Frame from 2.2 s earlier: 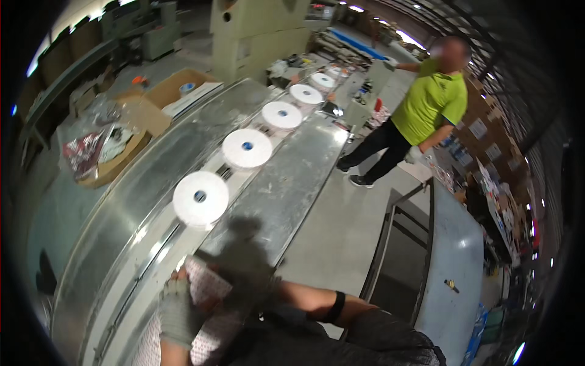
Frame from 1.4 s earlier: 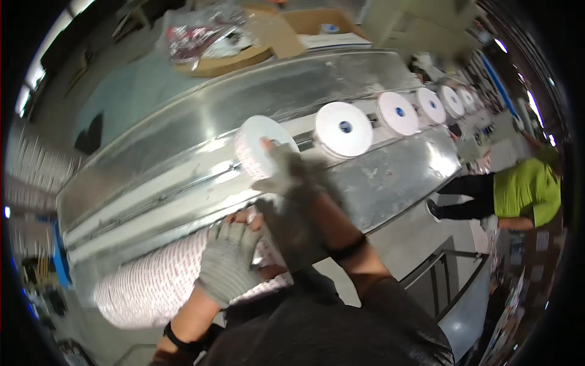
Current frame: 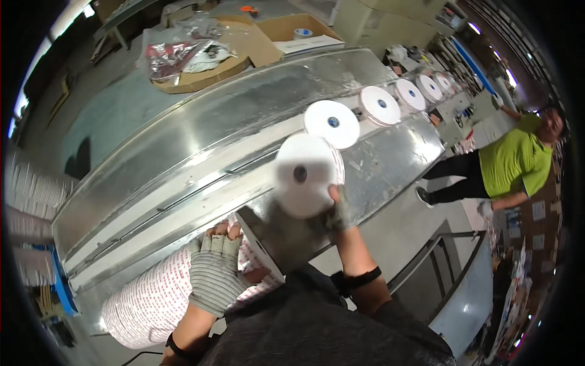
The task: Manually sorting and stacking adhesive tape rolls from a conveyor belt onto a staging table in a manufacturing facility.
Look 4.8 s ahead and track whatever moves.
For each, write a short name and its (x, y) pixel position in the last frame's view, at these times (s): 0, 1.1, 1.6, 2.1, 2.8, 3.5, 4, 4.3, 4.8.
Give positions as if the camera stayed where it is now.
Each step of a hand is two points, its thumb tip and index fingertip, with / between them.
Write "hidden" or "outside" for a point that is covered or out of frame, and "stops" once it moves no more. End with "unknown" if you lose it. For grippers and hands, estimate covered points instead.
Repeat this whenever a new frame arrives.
long stack of red-printed tape rolls: (178, 288) (173, 284) (175, 288) (176, 282) (201, 279) (196, 277) (201, 278) (190, 278) (185, 279)
white tape roll: (307, 174) (318, 130) (318, 130) (318, 130) (318, 130) (318, 130) hidden hidden hidden
white tape roll: hidden hidden (232, 238) (231, 169) (389, 98) stops
white tape roll: hidden hidden hidden hidden (261, 234) (349, 111) stops
white tape roll: hidden hidden hidden hidden hidden (264, 240) (293, 138) (354, 113) (354, 113)
white tape roll: hidden hidden hidden hidden hidden hidden hidden (251, 230) (232, 158)
left hand: (259, 271)/(233, 224) (252, 278)/(216, 231) (237, 271)/(205, 230) (209, 304)/(176, 247) (241, 292)/(211, 236) (263, 268)/(232, 218) (265, 270)/(229, 220) (248, 264)/(211, 217) (247, 270)/(214, 224)
right hand: (314, 195)/(308, 171) (240, 189)/(244, 151) (249, 278)/(235, 234) (226, 198)/(226, 174) (274, 279)/(276, 223) (270, 281)/(269, 226) (262, 183)/(269, 148) (255, 279)/(254, 230) (226, 200)/(227, 159)

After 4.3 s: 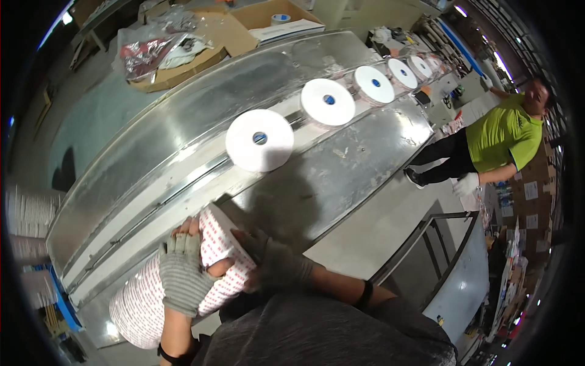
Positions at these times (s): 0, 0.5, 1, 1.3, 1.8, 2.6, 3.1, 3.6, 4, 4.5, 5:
long stack of red-printed tape rolls: (178, 284) (175, 286) (204, 240) (191, 263) (173, 297) (167, 293) (161, 293) (165, 298) (184, 275) (177, 276) (180, 284)
white tape roll: (229, 238) (207, 157) (252, 158) (252, 158) (252, 158) (252, 158) (252, 158) (252, 158) hidden hidden hidden
white tape roll: hidden hidden hidden (216, 236) (211, 167) stops
white tape roll: hidden hidden hidden hidden hidden (187, 177) (246, 154) stops
white tape roll: hidden hidden hidden hidden hidden hidden (197, 251) (165, 202) (186, 191) stops
left hand: (234, 265)/(193, 219) (235, 271)/(196, 226) (207, 266)/(181, 225) (218, 272)/(188, 233) (219, 292)/(178, 248) (216, 290)/(177, 245) (197, 281)/(166, 241) (198, 314)/(165, 271) (210, 287)/(185, 245) (219, 282)/(192, 236) (218, 289)/(188, 243)
right hand: (245, 278)/(239, 229) (208, 198)/(206, 155) (228, 251)/(218, 221) (228, 221)/(219, 185) (216, 244)/(216, 227) (188, 214)/(185, 181) (226, 276)/(215, 238) (177, 224)/(173, 198) (239, 270)/(244, 240) (236, 287)/(226, 246) (241, 292)/(219, 243)

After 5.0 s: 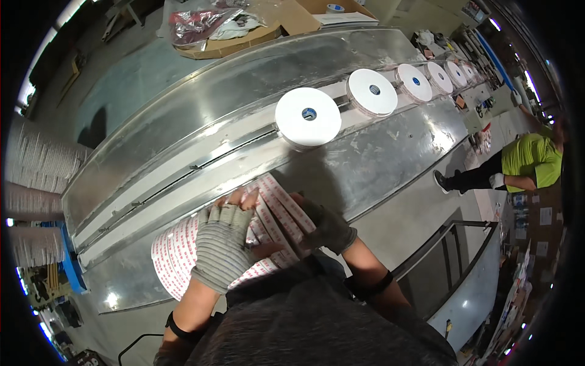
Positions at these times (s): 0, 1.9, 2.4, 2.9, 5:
long stack of red-printed tape rolls: (224, 242) (221, 258) (232, 232) (221, 230) (207, 245)
white tape roll: (288, 206) (379, 68) (404, 93) (404, 93) hidden
white tape roll: hidden (283, 111) (334, 113) (334, 113) hidden
left hand: (271, 247)/(249, 193) (249, 178)/(268, 142) (215, 253)/(199, 215) (250, 241)/(236, 195) (235, 259)/(197, 216)
right hand: (299, 249)/(280, 197) (331, 127)/(343, 105) (245, 265)/(247, 221) (266, 246)/(267, 208) (246, 249)/(234, 203)

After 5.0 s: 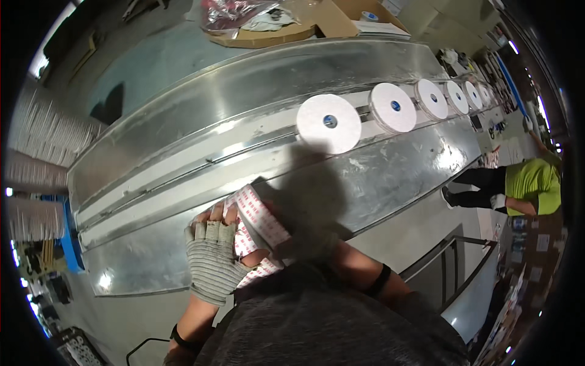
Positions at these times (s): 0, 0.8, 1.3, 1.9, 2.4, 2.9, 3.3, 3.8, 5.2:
long stack of red-printed tape rolls: (236, 238) (226, 249) (222, 251) (182, 256) (176, 241) (159, 266) (231, 217) outside hidden
white tape roll: (263, 218) (312, 125) (312, 125) (312, 125) (312, 125) (312, 125) hidden hidden hidden
white tape roll: hidden (250, 219) (248, 150) (243, 148) (243, 148) (243, 148) (243, 148) hidden hidden
white tape roll: hidden hidden hidden (217, 171) (289, 136) (289, 136) (289, 136) hidden hidden
white tape roll: hidden hidden hidden hidden hidden (187, 170) (231, 177) hidden hidden
left hand: (266, 255)/(230, 207) (245, 255)/(217, 217) (208, 258)/(175, 230) (178, 268)/(162, 250) (170, 258)/(158, 240) (132, 280)/(140, 266) (221, 243)/(219, 225) (410, 303)/(416, 293) outside
right hand: (279, 246)/(269, 198) (270, 258)/(259, 206) (229, 214)/(234, 186) (209, 215)/(207, 162) (192, 279)/(171, 231) (180, 218)/(180, 184) (231, 264)/(235, 222) outside unknown

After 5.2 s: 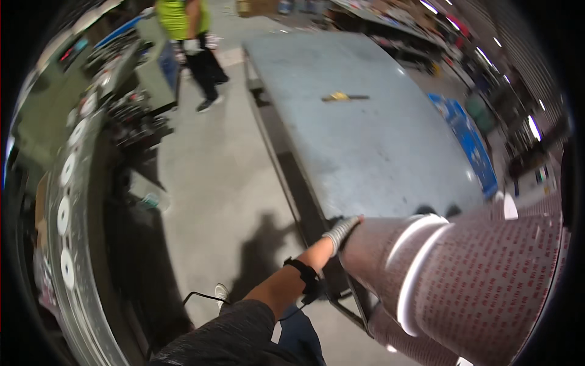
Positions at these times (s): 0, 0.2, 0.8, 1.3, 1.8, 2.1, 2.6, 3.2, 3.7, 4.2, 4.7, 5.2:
long stack of red-printed tape rolls: (448, 279) (421, 252) (61, 291) (97, 316) (74, 309) (76, 314) (73, 310) (83, 323) (81, 325) (86, 325) stops
white tape roll: hidden hidden hidden hidden (68, 260) (64, 261) (66, 238) (29, 172) (29, 172) (29, 172) (29, 172) hidden
white tape roll: hidden hidden hidden hidden hidden hidden hidden (56, 257) (70, 256) (30, 231) (52, 208) (34, 219)
white tape roll: hidden hidden hidden hidden hidden hidden hidden hidden hidden (31, 240) (29, 255) (49, 256)
left hand: (363, 214)/(364, 224) (306, 201)/(316, 212) (81, 331)/(87, 329) outside (70, 263)/(59, 267) (69, 268)/(60, 271) (69, 272)/(62, 276) (72, 280)/(67, 286) (70, 278)/(63, 282) (60, 255)/(42, 248) (48, 283)/(55, 288) (54, 267)/(52, 267)
right hand: (529, 310)/(531, 297) (538, 282)/(539, 267) (116, 158)/(120, 139) (77, 261)/(79, 253) (88, 265)/(81, 255) (89, 267)/(73, 252) (81, 252)/(68, 241) (75, 262)/(76, 263) (100, 257)/(81, 250) (45, 251)/(45, 248) (69, 224)/(59, 209) (63, 264)/(57, 253)

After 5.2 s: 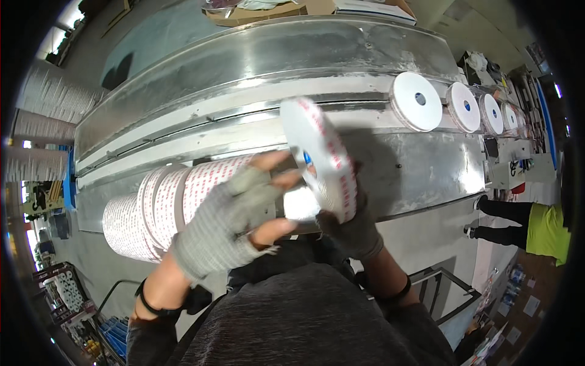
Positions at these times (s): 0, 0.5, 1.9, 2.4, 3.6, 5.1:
long stack of red-printed tape rolls: (183, 209) (178, 215) (188, 216) (178, 218) (159, 217) (159, 217)
white tape roll: (318, 160) (270, 188) (452, 101) (452, 101) hidden hidden
white tape roll: hidden hidden hidden (228, 191) (433, 100) (482, 113)
white tape roll: hidden hidden hidden (218, 203) (342, 89) (429, 101)
left hand: (293, 224)/(289, 164) (253, 229)/(236, 182) (231, 236)/(202, 183) (228, 213)/(209, 185) (338, 146)/(334, 87) (206, 203)/(188, 175)
right hand: (306, 213)/(325, 154) (275, 233)/(291, 180) (355, 117)/(381, 88) (242, 238)/(256, 173) (412, 137)/(423, 96) (322, 129)/(345, 88)

